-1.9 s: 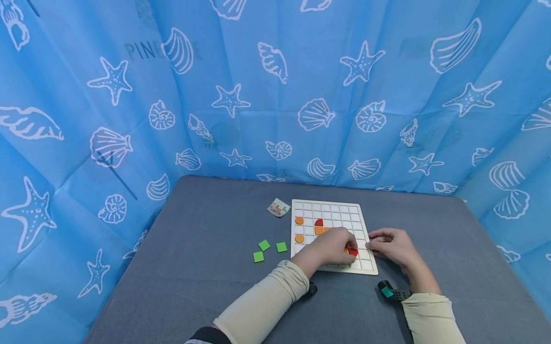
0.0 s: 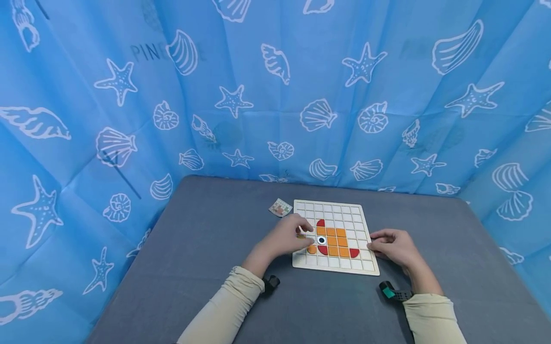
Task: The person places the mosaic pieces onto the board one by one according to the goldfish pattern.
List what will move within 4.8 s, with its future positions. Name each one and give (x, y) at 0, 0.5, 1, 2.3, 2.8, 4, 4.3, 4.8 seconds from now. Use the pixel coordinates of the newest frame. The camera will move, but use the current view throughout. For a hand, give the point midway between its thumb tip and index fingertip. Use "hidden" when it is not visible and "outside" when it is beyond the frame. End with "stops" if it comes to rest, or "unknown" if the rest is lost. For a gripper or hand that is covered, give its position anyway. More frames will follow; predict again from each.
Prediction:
green square mosaic piece: (283, 247) (283, 247) (283, 247) (293, 233) (333, 212) (349, 218) stops
left hand: (319, 237) (291, 237) (290, 244) (301, 234) (340, 214) (355, 218) stops

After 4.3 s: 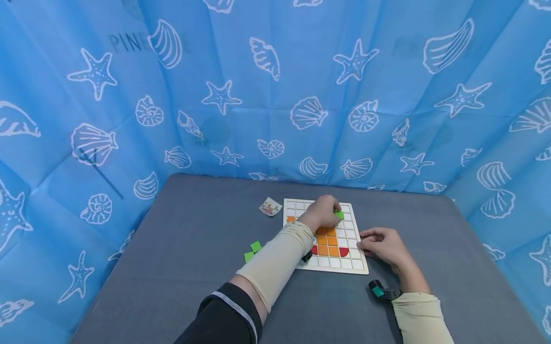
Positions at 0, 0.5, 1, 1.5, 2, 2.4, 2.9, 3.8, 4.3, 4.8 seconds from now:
green square mosaic piece: (256, 247) (256, 247) (256, 247) (256, 247) (256, 247) (256, 247) (256, 247) (268, 244) (295, 233) (330, 222)
left hand: (344, 215) (344, 215) (336, 208) (291, 201) (268, 224) (263, 238) (264, 250) (276, 246) (303, 235) (337, 223)

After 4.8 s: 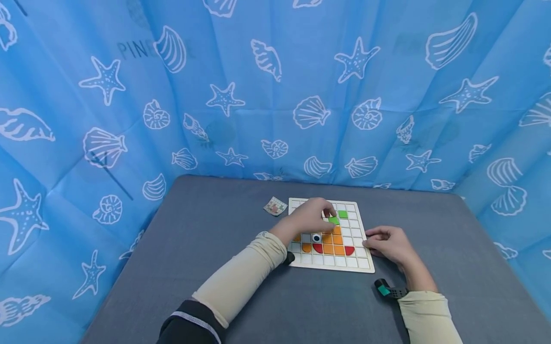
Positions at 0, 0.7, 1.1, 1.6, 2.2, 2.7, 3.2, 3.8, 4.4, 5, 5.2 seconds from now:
green square mosaic piece: (255, 256) (255, 256) (255, 256) (255, 256) (255, 256) (255, 256) (255, 256) (255, 255) (266, 242) (320, 207) (336, 207)
left hand: (341, 222) (352, 221) (351, 221) (350, 223) (313, 211) (280, 223) (264, 243) (263, 256) (275, 243) (328, 208) (344, 208)

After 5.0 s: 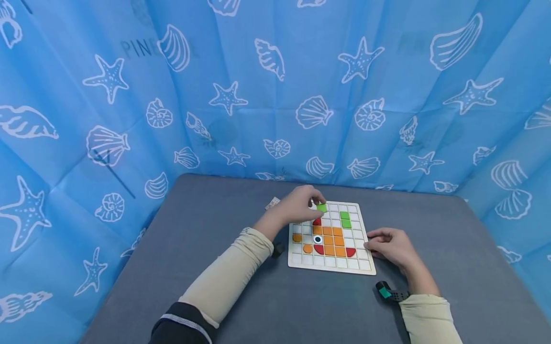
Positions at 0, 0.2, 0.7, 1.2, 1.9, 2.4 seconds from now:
green square mosaic piece: (322, 207) (338, 208) (354, 221) stops
left hand: (330, 209) (346, 209) (361, 222) (364, 224) (359, 223) (365, 225)

